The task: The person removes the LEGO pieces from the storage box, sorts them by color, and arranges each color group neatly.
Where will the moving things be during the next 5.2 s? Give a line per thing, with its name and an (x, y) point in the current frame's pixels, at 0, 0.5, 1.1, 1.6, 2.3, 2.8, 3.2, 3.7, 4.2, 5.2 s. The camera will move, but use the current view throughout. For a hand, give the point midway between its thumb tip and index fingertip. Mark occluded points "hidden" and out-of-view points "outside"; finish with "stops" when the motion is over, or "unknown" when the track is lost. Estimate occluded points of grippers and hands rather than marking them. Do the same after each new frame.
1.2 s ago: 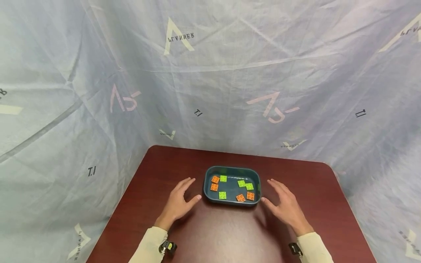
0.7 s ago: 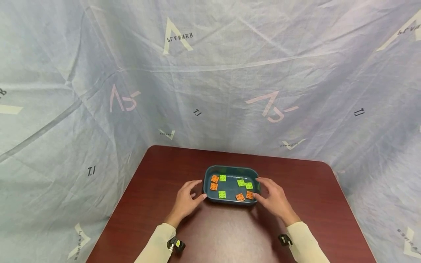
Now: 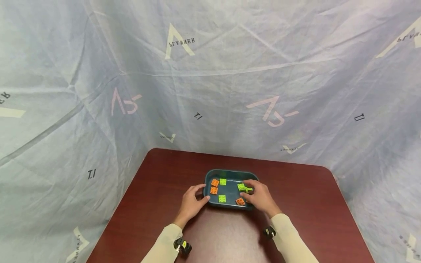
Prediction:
green square LEGO brick: (223, 182) (223, 182) (223, 182) (223, 182) (223, 182) (224, 180) (227, 180) (227, 182) (224, 188) (213, 209)
right hand: (242, 189) (237, 184) (229, 182) (225, 182) (224, 183) (224, 181) (227, 181) (227, 183) (224, 189) (213, 210)

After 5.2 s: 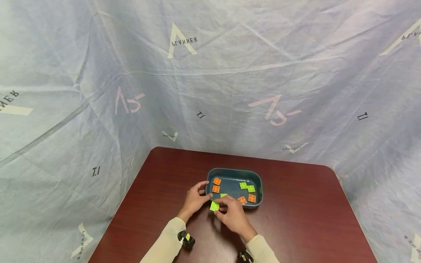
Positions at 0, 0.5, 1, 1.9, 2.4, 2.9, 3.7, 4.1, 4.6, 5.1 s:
green square LEGO brick: (214, 207) (210, 217) (208, 220) stops
right hand: (214, 208) (210, 218) (208, 222) (207, 221) (209, 212) (214, 200) (216, 188) stops

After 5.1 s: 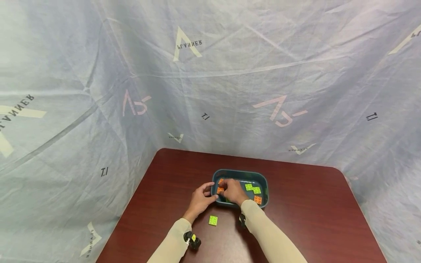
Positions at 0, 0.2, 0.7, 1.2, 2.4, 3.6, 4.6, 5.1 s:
orange square LEGO brick: (220, 190) (220, 191) (220, 191) (220, 187) (222, 190) (221, 208) (217, 226) (214, 231)
right hand: (220, 190) (220, 191) (220, 191) (220, 188) (221, 191) (219, 210) (216, 228) (213, 233)

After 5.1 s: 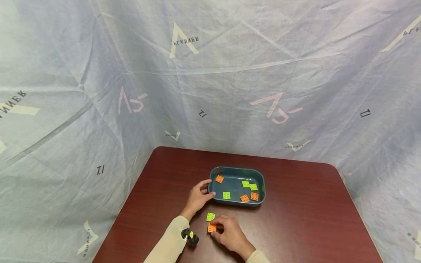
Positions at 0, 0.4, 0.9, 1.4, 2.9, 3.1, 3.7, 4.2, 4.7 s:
right hand: (210, 230) (208, 233) (208, 233) (208, 234) (216, 208) (219, 203) (224, 194) stops

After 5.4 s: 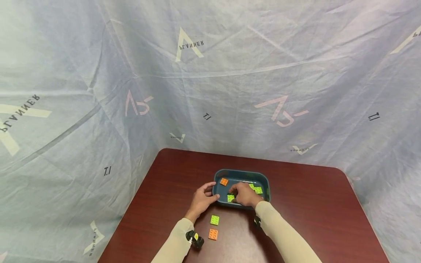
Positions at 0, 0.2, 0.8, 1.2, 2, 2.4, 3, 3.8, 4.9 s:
green square LEGO brick: (231, 198) (231, 198) (231, 197) (230, 196) (229, 191) (227, 193) (227, 199) (226, 210) (225, 222)
right hand: (230, 199) (230, 198) (229, 198) (229, 197) (228, 192) (226, 194) (226, 201) (225, 211) (224, 224)

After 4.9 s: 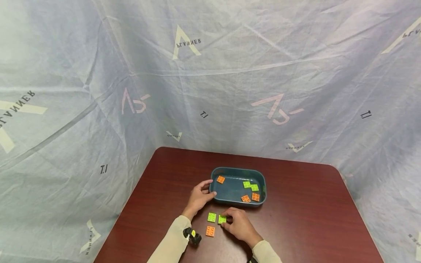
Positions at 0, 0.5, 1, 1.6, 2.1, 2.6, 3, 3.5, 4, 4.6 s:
right hand: (221, 221) (221, 222) (221, 221) (223, 215) (226, 208) (230, 200) (234, 194) (238, 190) (240, 184) (243, 180)

